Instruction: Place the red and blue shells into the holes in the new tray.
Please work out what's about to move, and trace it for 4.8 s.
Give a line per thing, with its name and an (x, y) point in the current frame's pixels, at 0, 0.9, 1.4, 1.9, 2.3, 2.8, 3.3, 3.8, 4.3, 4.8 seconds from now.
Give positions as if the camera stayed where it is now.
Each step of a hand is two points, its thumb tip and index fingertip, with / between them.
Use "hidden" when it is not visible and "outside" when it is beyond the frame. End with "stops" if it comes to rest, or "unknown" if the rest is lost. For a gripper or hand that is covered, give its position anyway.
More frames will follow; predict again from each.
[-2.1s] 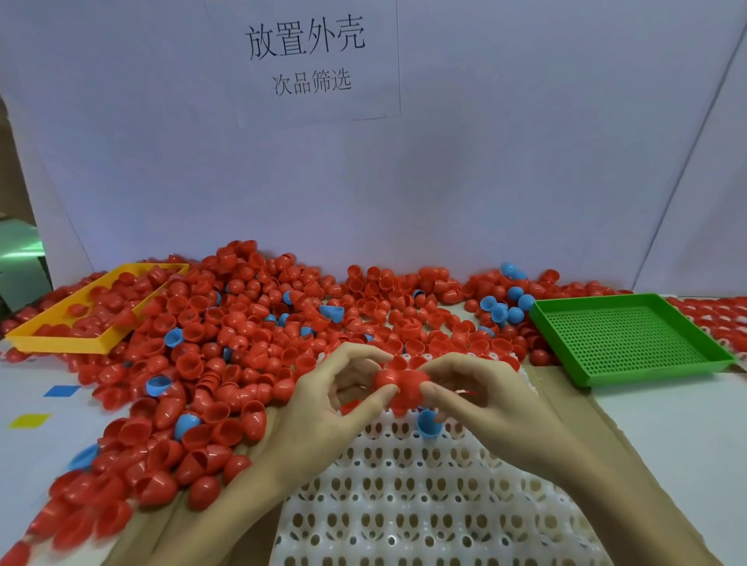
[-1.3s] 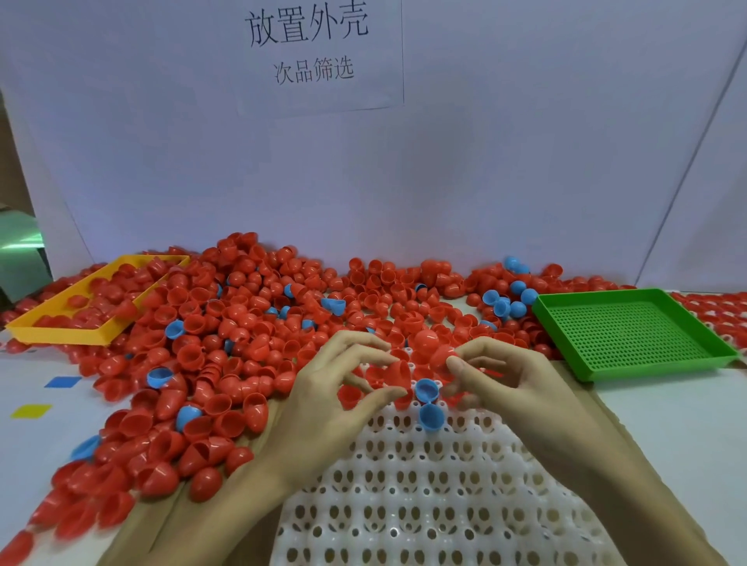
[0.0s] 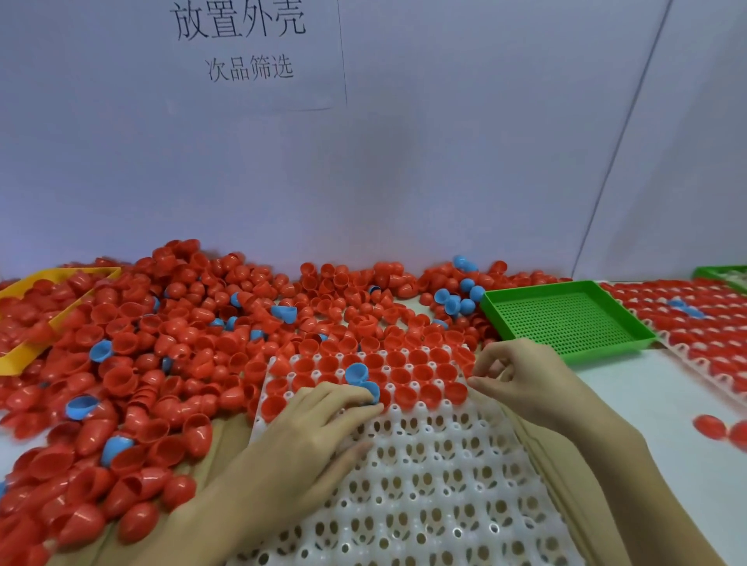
blue hinged plastic shell: (362, 383) (368, 389) (366, 403) (363, 391) (360, 392) (339, 406) (278, 424) (263, 450) (268, 436) (268, 436)
left hand: (369, 443)/(382, 407) (361, 436)/(367, 421) (365, 417)/(341, 417) (355, 403)/(356, 395) (358, 407)/(354, 364) (338, 400)/(342, 371) (284, 424)/(301, 408) (275, 444)/(268, 437) (250, 353)/(255, 354) (266, 315)/(255, 319)
right hand: (463, 380)/(474, 382) (460, 379)/(472, 383) (382, 420)/(367, 377) (365, 414)/(362, 381) (364, 397)/(364, 397) (361, 417)/(339, 389) (372, 403)/(348, 385) (367, 418)/(345, 407) (339, 459)/(322, 446) (340, 441)/(326, 439)

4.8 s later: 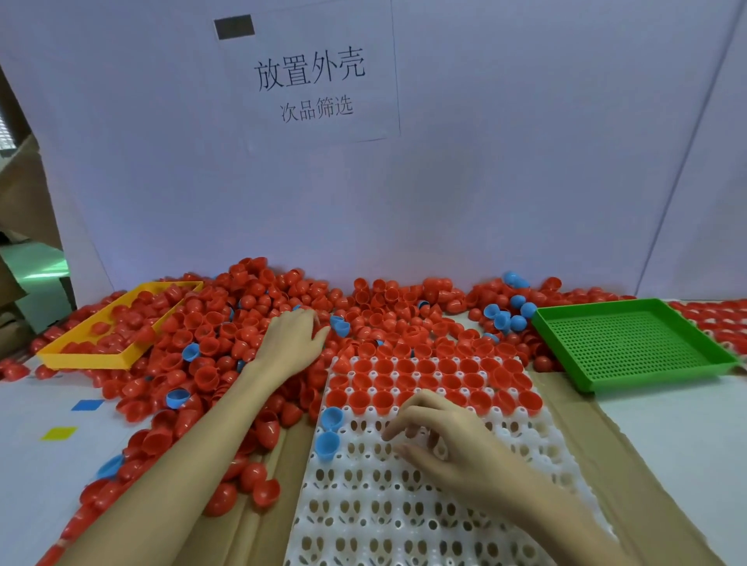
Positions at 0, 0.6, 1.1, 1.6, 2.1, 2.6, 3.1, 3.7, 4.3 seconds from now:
red hinged plastic shell: hidden (324, 331) (402, 400) (387, 398) (367, 388) (381, 409) (348, 437) (356, 438) (356, 438)
left hand: (326, 326)/(316, 329) (332, 337)/(321, 322) (395, 428)/(385, 381) (380, 397)/(389, 369) (366, 374)/(392, 409) (369, 379)/(377, 427) (309, 352)/(325, 387) (315, 378)/(321, 371) (283, 371)/(293, 347)
right hand: (395, 444)/(382, 440) (400, 437)/(386, 443) (406, 416)/(400, 363) (417, 397)/(399, 365) (400, 422)/(392, 380) (401, 417)/(392, 407) (361, 417)/(354, 417) (468, 385)/(450, 381) (468, 387)/(453, 389)

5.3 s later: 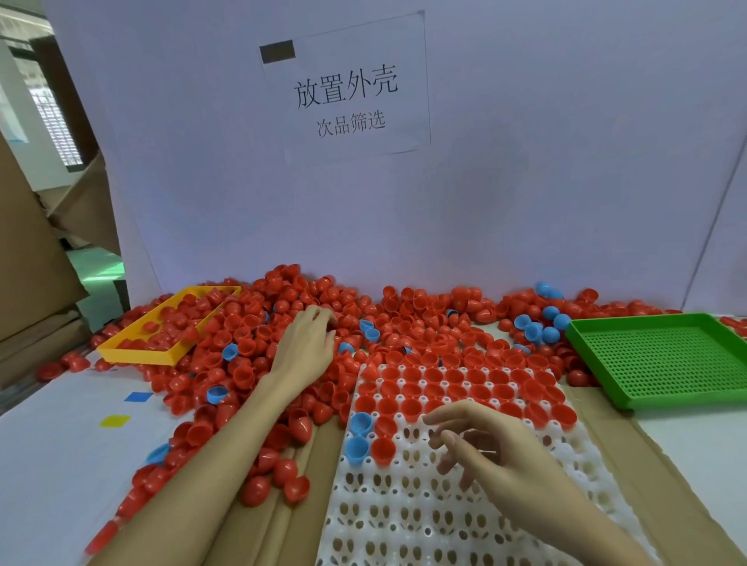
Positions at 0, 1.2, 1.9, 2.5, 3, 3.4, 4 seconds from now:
red hinged plastic shell: hidden (444, 407) (420, 399) (420, 422) (426, 420) (420, 436) (409, 443)
left hand: (331, 330)/(333, 318) (429, 424)/(427, 384) (396, 385)/(423, 396) (398, 383)/(416, 455) (418, 402)/(423, 390) (368, 375)/(379, 381) (369, 385)/(378, 395)
right hand: (441, 432)/(426, 423) (452, 421)/(440, 380) (451, 417)/(442, 389) (426, 438)/(421, 387) (428, 424)/(423, 397) (421, 429)/(407, 419) (413, 429)/(406, 431)

